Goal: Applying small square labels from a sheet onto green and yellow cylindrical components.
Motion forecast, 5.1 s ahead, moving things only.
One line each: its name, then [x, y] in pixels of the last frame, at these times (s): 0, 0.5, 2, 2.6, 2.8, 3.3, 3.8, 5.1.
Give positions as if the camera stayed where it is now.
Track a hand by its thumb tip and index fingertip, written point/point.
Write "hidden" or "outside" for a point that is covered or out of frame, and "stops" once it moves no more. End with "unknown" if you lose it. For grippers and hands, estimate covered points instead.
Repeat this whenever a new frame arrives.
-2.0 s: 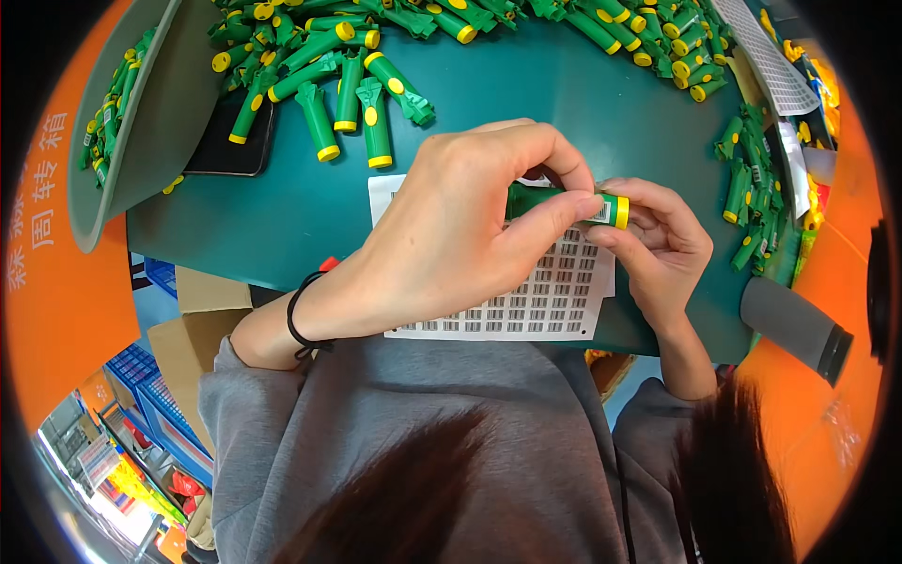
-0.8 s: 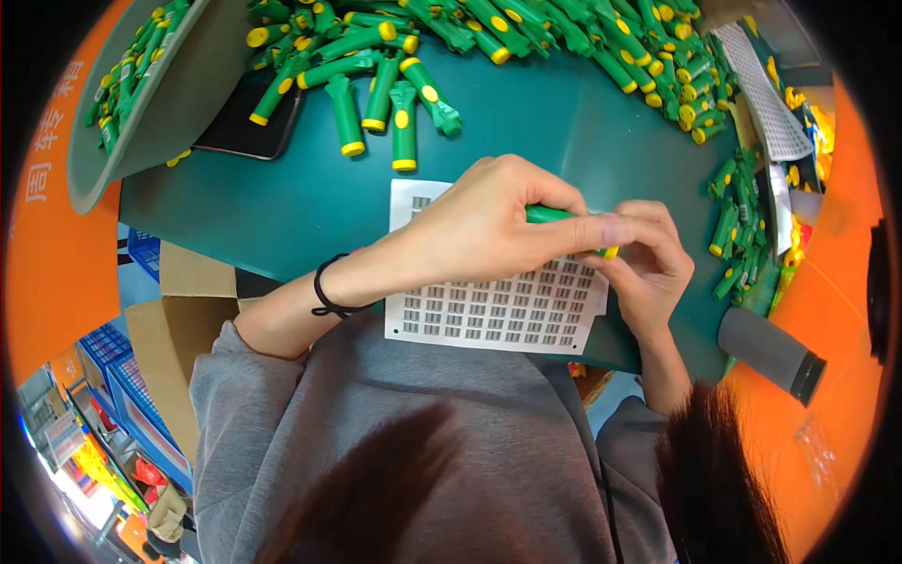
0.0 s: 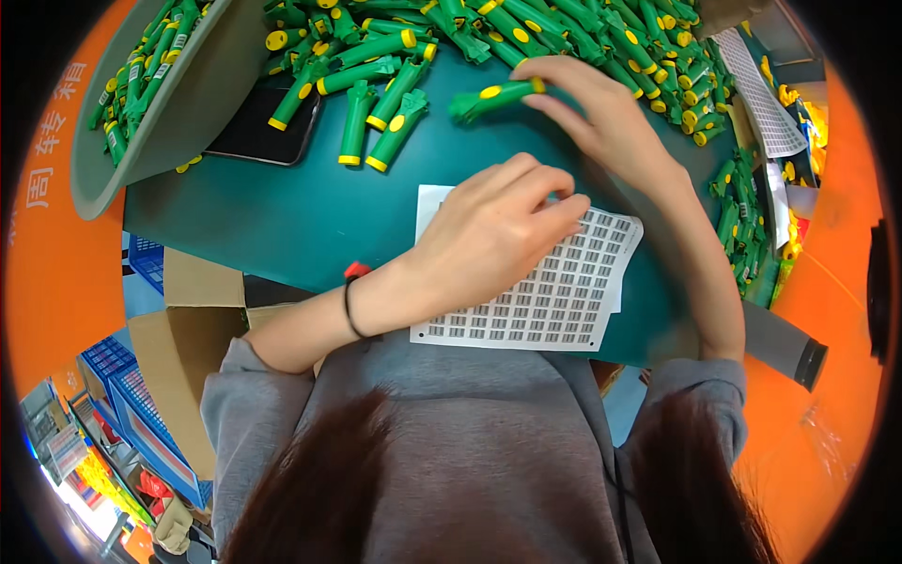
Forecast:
green and yellow cylindrical component: [496, 97] [640, 198] [610, 222] [578, 209] outside hidden hidden hidden
green and yellow cylindrical component: [396, 133] [396, 133] [396, 133] [396, 133] [396, 133] [509, 88] [655, 185] [619, 224]
small barcode label: hidden hidden [635, 230] [601, 216] hidden hidden hidden hidden
left hand: [568, 229]/[581, 207] [554, 225]/[573, 216] [613, 225]/[612, 212] [598, 187]/[580, 208] [268, 23]/[296, 34] [474, 191]/[492, 163] [569, 242]/[594, 226] [623, 225]/[619, 214]
right hand: [538, 107]/[525, 83] [670, 222]/[656, 187] [622, 254]/[638, 203] [597, 240]/[611, 186] [565, 171]/[552, 121] [517, 108]/[508, 62] [664, 204]/[669, 174] [619, 251]/[637, 206]

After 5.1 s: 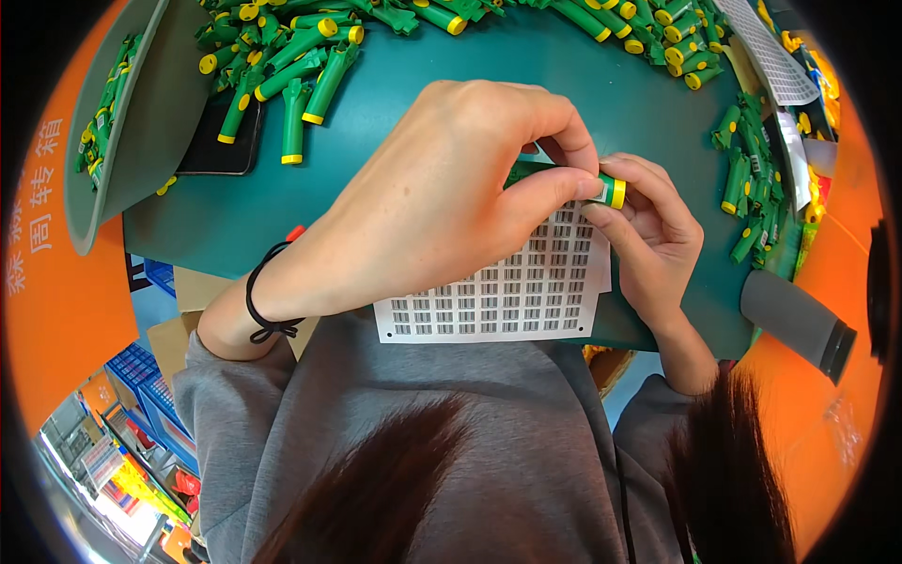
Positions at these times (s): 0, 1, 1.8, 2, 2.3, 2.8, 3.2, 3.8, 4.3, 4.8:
green and yellow cylindrical component: [567, 182] [295, 78] hidden hidden hidden hidden hidden hidden hidden hidden
green and yellow cylindrical component: [330, 83] hidden [652, 99] [655, 136] [625, 144] [580, 178] [582, 180] hidden hidden hidden
white sheet of barcode labels: [488, 275] [488, 275] [487, 259] [490, 256] [497, 261] [487, 271] [487, 271] [473, 258] [478, 260] [477, 273]
left hand: [576, 184]/[570, 170] [246, 64]/[311, 79] [561, 203]/[582, 179] [559, 202]/[576, 183] [577, 185]/[576, 167] [589, 182]/[582, 166] [596, 172]/[585, 161] [81, 103]/[86, 87] [395, 231]/[388, 200] [390, 239]/[394, 200]
right hand: [590, 216]/[603, 159] [502, 128]/[471, 51] [675, 120]/[667, 81] [678, 156]/[673, 115] [640, 177]/[645, 130] [602, 213]/[616, 160] [602, 216]/[617, 163] [615, 225]/[632, 174] [598, 225]/[604, 195] [625, 225]/[634, 196]

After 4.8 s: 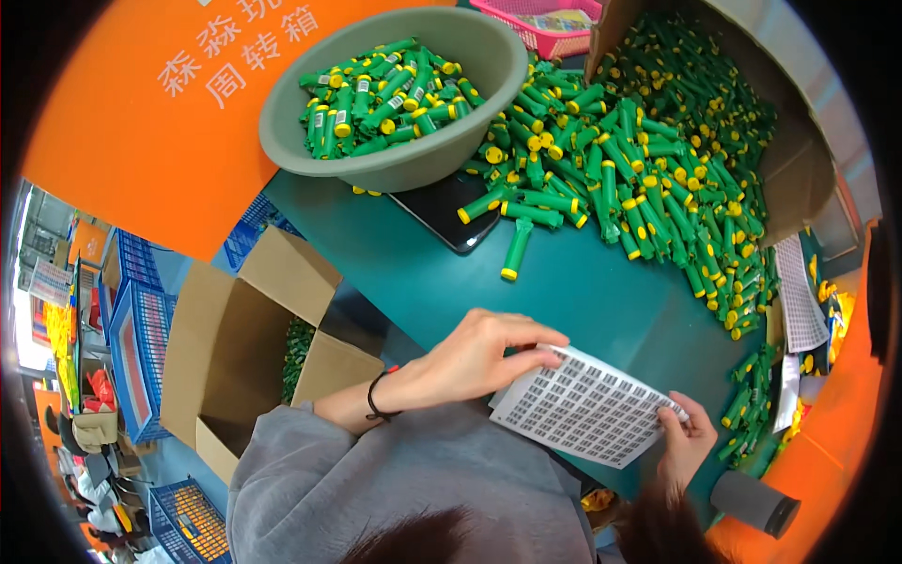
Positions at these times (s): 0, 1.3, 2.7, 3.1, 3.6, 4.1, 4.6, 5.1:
white sheet of barcode labels: [586, 406] [586, 381] [587, 383] [581, 382] [581, 385] [582, 386] [587, 386] [590, 393]
small barcode label: hidden hidden hidden hidden hidden hidden [700, 351] [647, 351]
left hand: [551, 363]/[562, 341] [560, 342]/[586, 316] [564, 339]/[571, 308] [559, 336]/[569, 308] [557, 335]/[569, 306] [556, 335]/[568, 306] [563, 328]/[577, 286] [636, 338]/[645, 326]
right hand: [659, 413]/[671, 396] [599, 349]/[608, 318] [620, 362]/[632, 338] [634, 365]/[653, 338] [637, 373]/[653, 344] [654, 383]/[672, 358] [701, 373]/[700, 348] [690, 350]/[642, 346]

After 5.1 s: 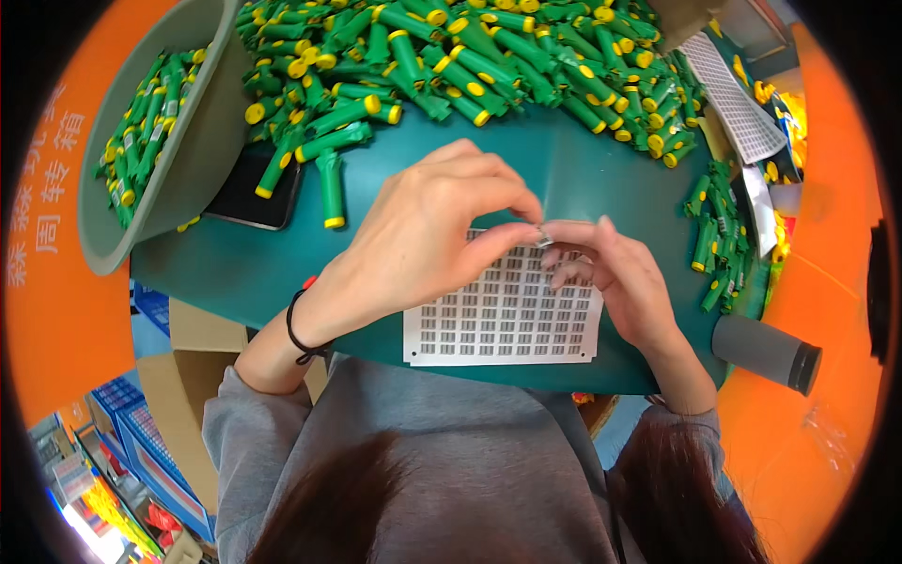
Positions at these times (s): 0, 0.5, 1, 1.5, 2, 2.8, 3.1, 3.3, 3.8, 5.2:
green and yellow cylindrical component: hidden hidden [592, 109] [555, 236] [552, 246] [545, 245] [538, 245] [532, 249] hidden hidden
white sheet of barcode labels: [503, 300] [503, 300] [503, 300] [503, 300] [503, 300] [503, 300] [503, 300] [503, 300] [507, 295] [483, 319]
small barcode label: [543, 238] [524, 195] [517, 79] [539, 155] [582, 253] [582, 256] [570, 260] [564, 262] hidden hidden
left hand: [519, 229]/[523, 210] [503, 201]/[502, 181] [506, 170]/[489, 92] [542, 238]/[521, 149] [555, 252]/[550, 238] [555, 248]/[551, 229] [580, 245]/[555, 257] [564, 243]/[551, 264] [373, 166]/[379, 129] [506, 252]/[509, 232]
right hand: [606, 216]/[540, 230] [553, 207]/[537, 177] [621, 139]/[626, 116] [581, 269]/[591, 224] [572, 272]/[581, 225] [568, 275]/[575, 227] [561, 277]/[568, 228] [552, 279]/[557, 228] [612, 249]/[603, 225] [545, 264]/[548, 249]

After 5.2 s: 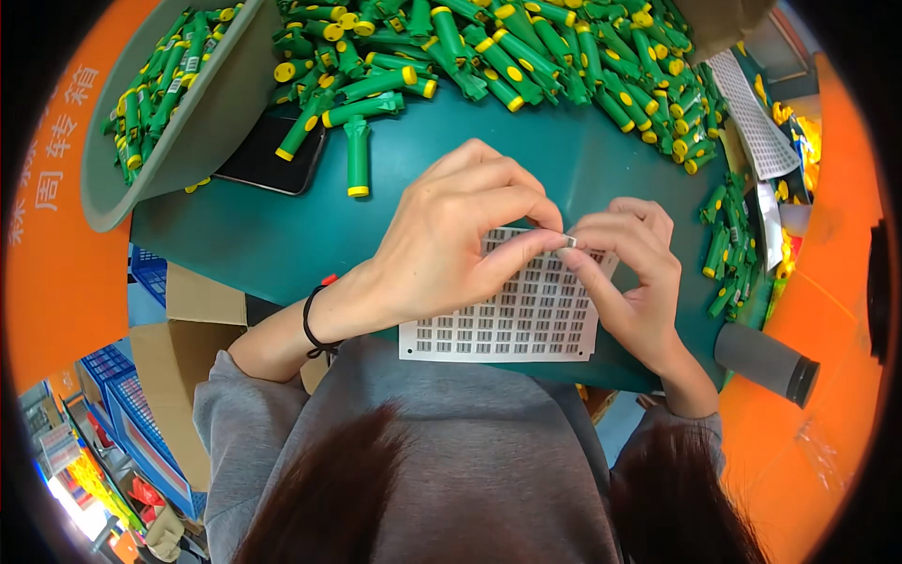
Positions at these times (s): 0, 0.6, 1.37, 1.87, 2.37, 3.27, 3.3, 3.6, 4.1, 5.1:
green and yellow cylindrical component: hidden [549, 52] [574, 237] [573, 240] [564, 242] hidden hidden hidden hidden hidden
green and yellow cylindrical component: hidden hidden [520, 128] [520, 128] [520, 128] [520, 128] [520, 128] [520, 128] [522, 124] [474, 240]
small barcode label: [567, 241] [456, 46] [604, 246] [601, 248] [599, 253] hidden hidden hidden hidden hidden
left hand: [538, 235]/[545, 215] [483, 158]/[445, 65] [581, 244]/[579, 231] [576, 241]/[577, 230] [576, 227]/[566, 210] [417, 240]/[427, 214] [417, 243]/[426, 217] [409, 248]/[422, 226] [419, 238]/[428, 215] [481, 241]/[473, 232]
right hand: [573, 253]/[577, 237] [542, 93]/[549, 70] [589, 266]/[606, 220] [585, 272]/[605, 221] [581, 277]/[596, 225] [486, 239]/[472, 206] [486, 239]/[473, 207] [485, 234]/[477, 209] [519, 149]/[550, 114] [504, 262]/[503, 217]

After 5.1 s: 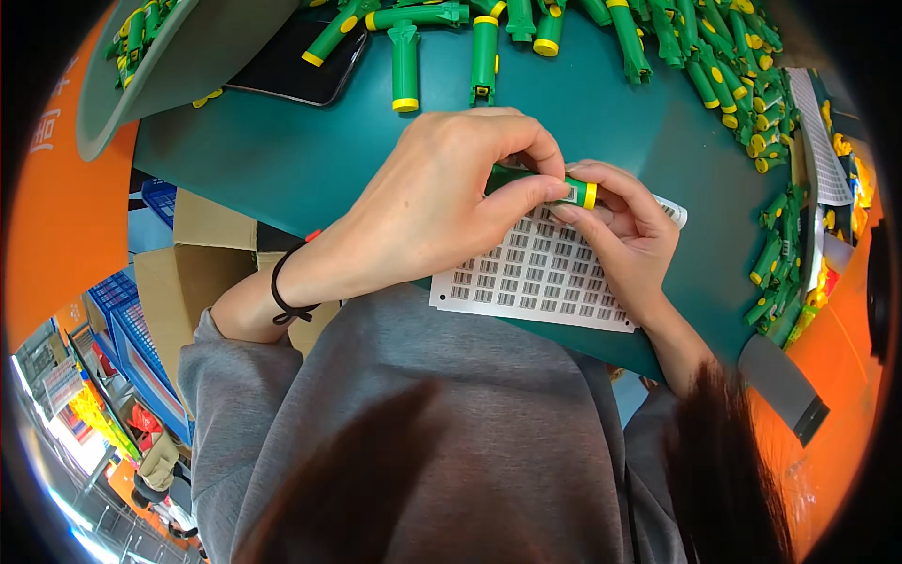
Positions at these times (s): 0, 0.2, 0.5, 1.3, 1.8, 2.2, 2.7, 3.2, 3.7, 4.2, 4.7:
green and yellow cylindrical component: [483, 59] [483, 59] [483, 59] [525, 36] [590, 148] [566, 168] [570, 168] [567, 179] hidden hidden hidden
green and yellow cylindrical component: [550, 25] [550, 25] [550, 25] [550, 25] [550, 25] [550, 25] [550, 25] [550, 25] [550, 25] [550, 25] [591, 29]
white sheet of barcode labels: [550, 262] [550, 262] [550, 262] [539, 243] [533, 240] [539, 260] [539, 260] [539, 260] [541, 252] [549, 247] [552, 243]
left hand: [549, 188]/[539, 176] [547, 189]/[538, 174] [557, 202]/[537, 186] [486, 176]/[508, 140] [484, 179]/[501, 154] [568, 173]/[569, 158] [573, 171]/[573, 153] [589, 175]/[581, 174] [320, 4]/outside [507, 194]/[525, 169] [521, 180]/[527, 144]
right hand: [564, 216]/[572, 164] [563, 217]/[569, 168] [560, 231]/[564, 185] [558, 64]/[543, 29] [600, 179]/[603, 135] [586, 198]/[600, 154] [582, 197]/[597, 152] [582, 208]/[613, 152] [562, 201]/[573, 171] [584, 183]/[593, 167] [615, 58]/[625, 29]

